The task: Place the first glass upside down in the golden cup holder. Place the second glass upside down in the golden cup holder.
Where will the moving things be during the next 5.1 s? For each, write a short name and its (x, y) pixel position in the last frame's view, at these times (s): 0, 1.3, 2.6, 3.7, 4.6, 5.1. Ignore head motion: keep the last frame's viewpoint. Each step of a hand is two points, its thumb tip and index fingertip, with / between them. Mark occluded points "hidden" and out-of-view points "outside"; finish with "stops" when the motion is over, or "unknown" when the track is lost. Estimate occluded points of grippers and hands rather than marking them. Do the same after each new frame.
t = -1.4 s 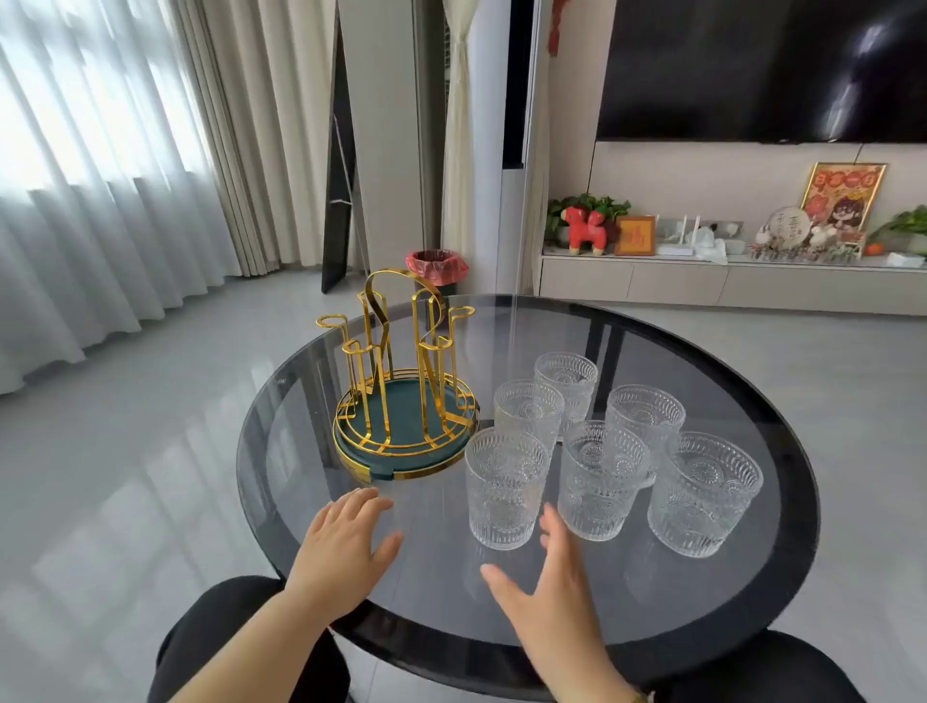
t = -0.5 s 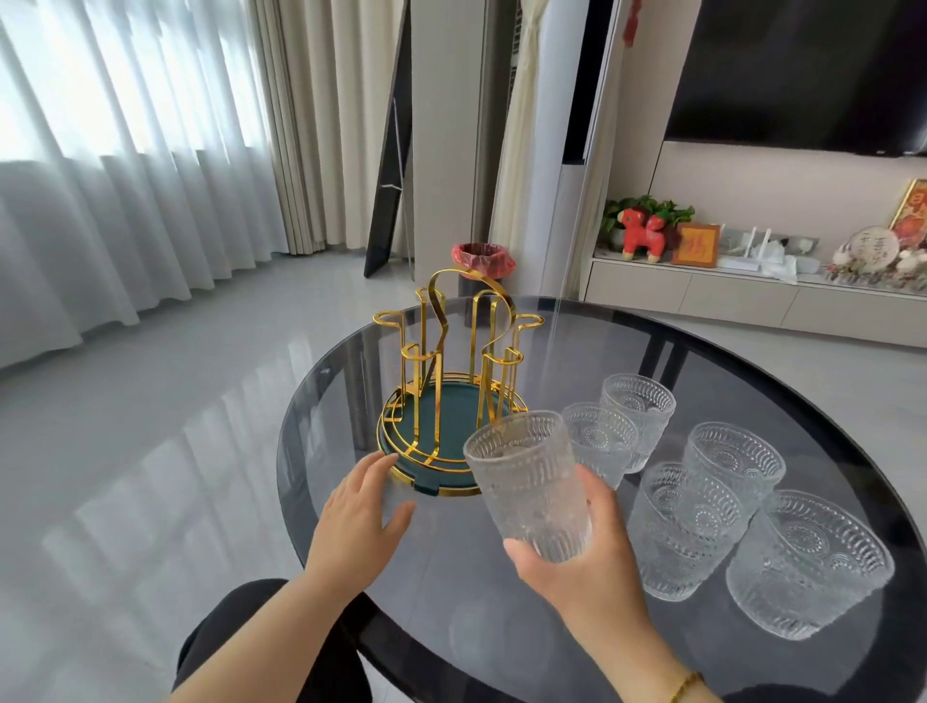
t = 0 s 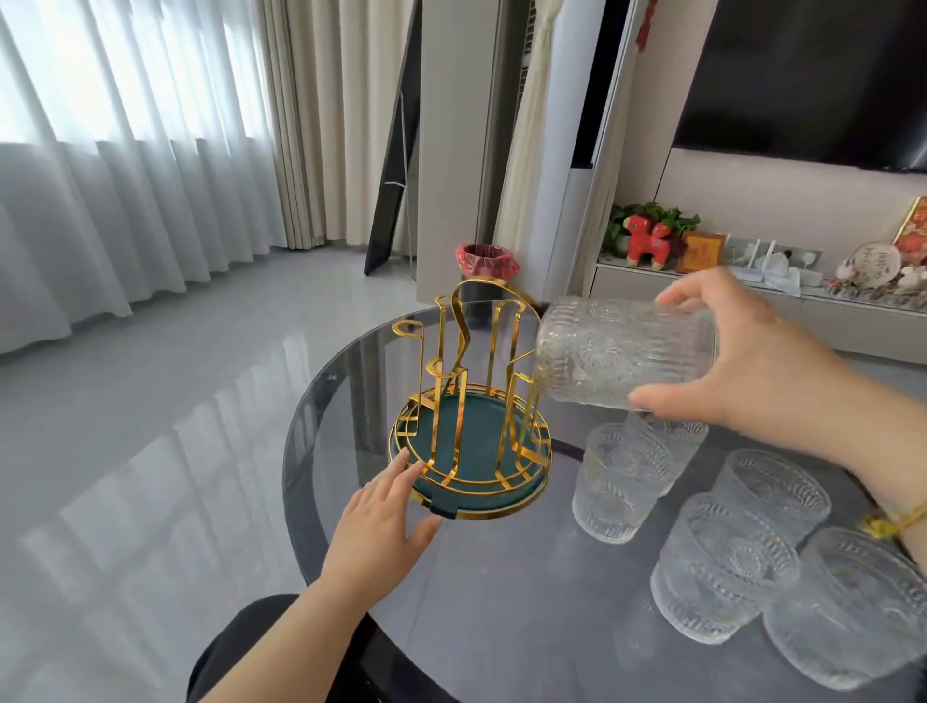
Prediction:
clear embossed glass: (626, 352) (532, 422) stops
clear embossed glass: (721, 568) (721, 568) (721, 568) (720, 485) (612, 284) (556, 327)
left hand: (443, 505)/(425, 446) (443, 506)/(424, 446) (522, 579)/(515, 532) (444, 480)/(424, 433) (458, 475)/(425, 416) (460, 477)/(425, 419)
right hand: (622, 403)/(649, 305) (504, 398)/(520, 346) (663, 625)/(754, 576) (692, 523)/(714, 466) (610, 291)/(606, 224) (549, 343)/(531, 280)

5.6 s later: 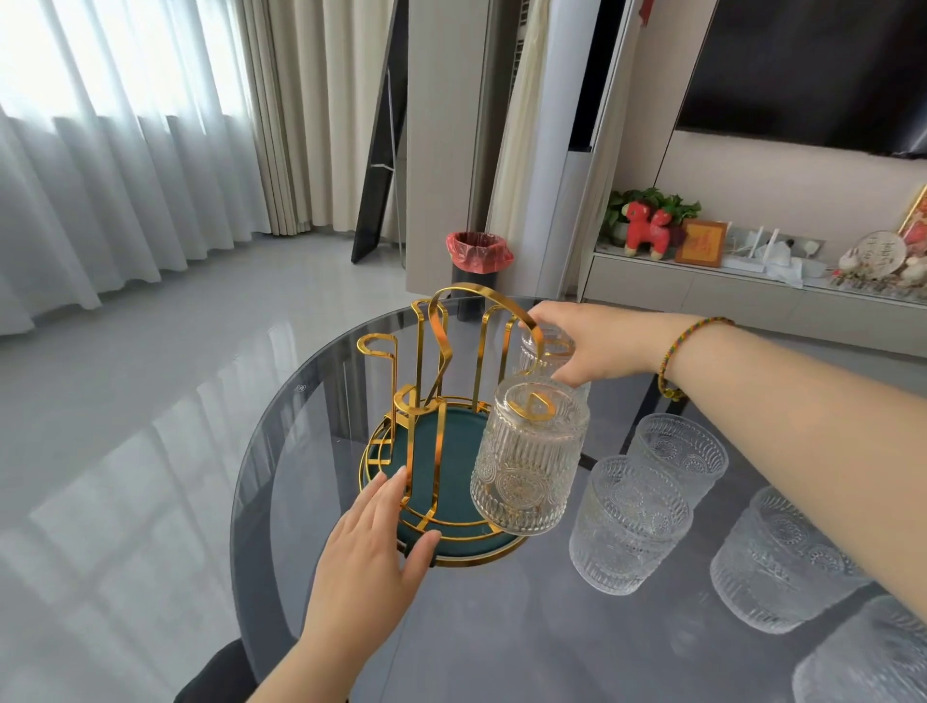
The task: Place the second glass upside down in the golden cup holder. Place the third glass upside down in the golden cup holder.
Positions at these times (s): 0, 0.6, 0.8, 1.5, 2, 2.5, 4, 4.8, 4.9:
clear embossed glass: (627, 525) (627, 525) (627, 525) (625, 519) (643, 501) (725, 322) (480, 345) (491, 343) (495, 339)
left hand: (440, 518)/(401, 450) (439, 518)/(399, 451) (440, 521)/(402, 452) (435, 530)/(403, 459) (433, 530)/(402, 463) (518, 442)/(477, 368) (457, 403)/(453, 413) stops
right hand: (539, 383)/(511, 328) (553, 378)/(535, 304) (609, 317)/(601, 273) (573, 554)/(662, 509) (583, 536)/(662, 490) (699, 367)/(758, 281) (473, 350)/(473, 288) (479, 340)/(490, 270) (491, 333)/(503, 265)

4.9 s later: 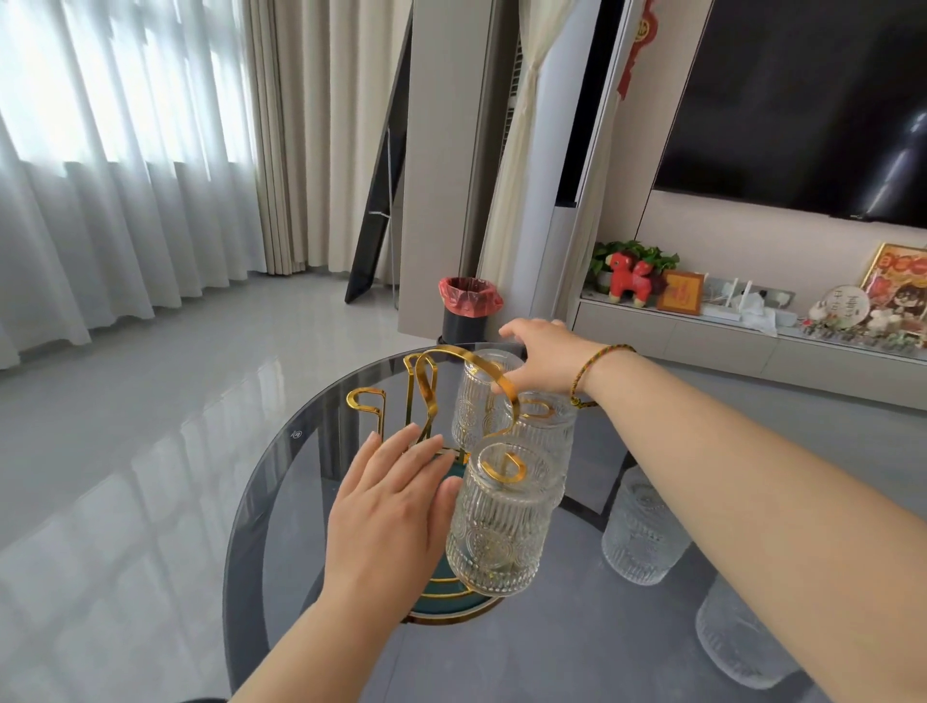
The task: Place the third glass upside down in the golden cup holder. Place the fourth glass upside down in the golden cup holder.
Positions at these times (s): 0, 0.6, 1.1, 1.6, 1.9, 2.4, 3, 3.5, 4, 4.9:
clear embossed glass: (744, 635) (744, 635) (744, 635) outside outside (745, 485) (502, 300) (425, 331) (414, 387) (420, 396)
left hand: (458, 454)/(447, 462) (555, 606)/(536, 540) outside/(564, 637) outside/(557, 647) (506, 666)/(513, 615) (431, 506)/(399, 431) (436, 479)/(430, 457) (428, 460)/(431, 445) (423, 449)/(431, 438) (435, 473)/(425, 444)
right hand: (484, 388)/(495, 323) (706, 678)/(725, 603) outside outside outside (697, 534)/(752, 450) (485, 306)/(524, 238) (410, 330)/(422, 267) (405, 391)/(402, 333) (513, 348)/(515, 315)

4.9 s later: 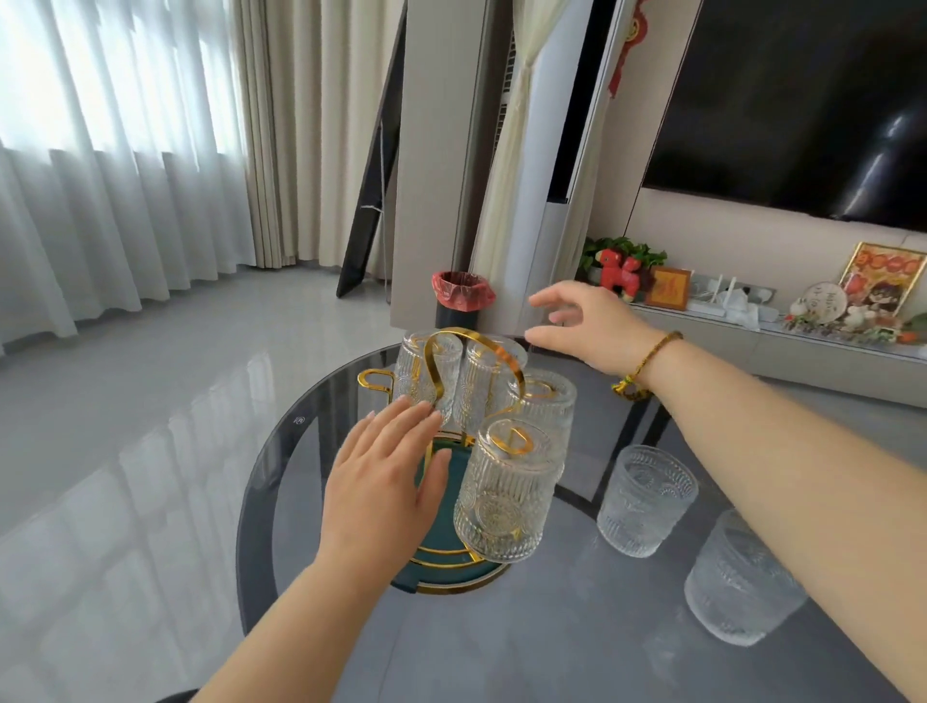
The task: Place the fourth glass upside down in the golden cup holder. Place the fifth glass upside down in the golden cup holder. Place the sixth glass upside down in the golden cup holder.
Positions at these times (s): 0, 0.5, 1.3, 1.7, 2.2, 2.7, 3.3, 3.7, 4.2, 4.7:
clear embossed glass: (742, 583) (742, 583) (740, 564) (734, 509) (563, 310) (385, 322) (376, 398) (371, 414) stops
left hand: (445, 446)/(433, 420) (560, 678)/(556, 626) (560, 654)/(552, 598) (441, 612)/(447, 565) (386, 545)/(370, 490) (388, 549)/(379, 493) (393, 550)/(381, 493) (391, 550)/(380, 495) (399, 569)/(398, 513) (546, 664)/(548, 616)
right hand: (517, 329)/(518, 299) (755, 668)/(808, 606) (688, 593)/(749, 576) (695, 549)/(737, 496) (546, 364)/(570, 266) (372, 337)/(379, 246) (361, 414)/(353, 329) (358, 424)/(348, 342) (457, 397)/(451, 310) (660, 534)/(705, 503)

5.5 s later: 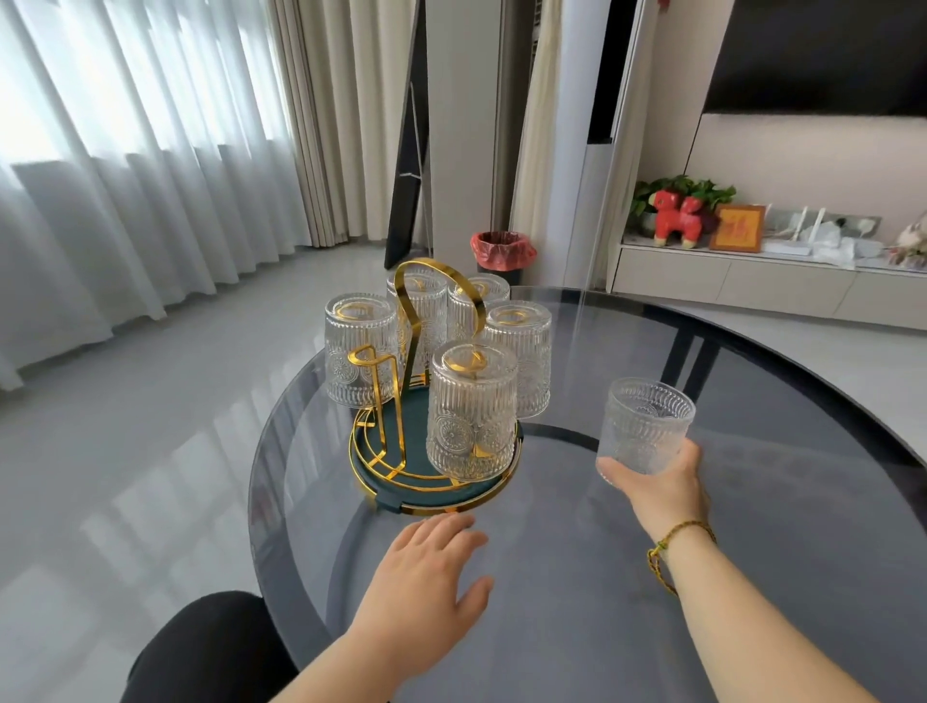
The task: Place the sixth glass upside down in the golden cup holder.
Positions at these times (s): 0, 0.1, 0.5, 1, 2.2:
clear embossed glass: (643, 431) (647, 436) (636, 382) (406, 287) (361, 401)
left hand: (498, 560)/(496, 510) (496, 563)/(495, 511) (404, 542)/(413, 515) (337, 485)/(356, 433) (334, 483)/(356, 437)
right hand: (599, 458)/(657, 438) (605, 465)/(655, 433) (620, 444)/(654, 352) (401, 302)/(427, 183) (339, 401)/(357, 322)

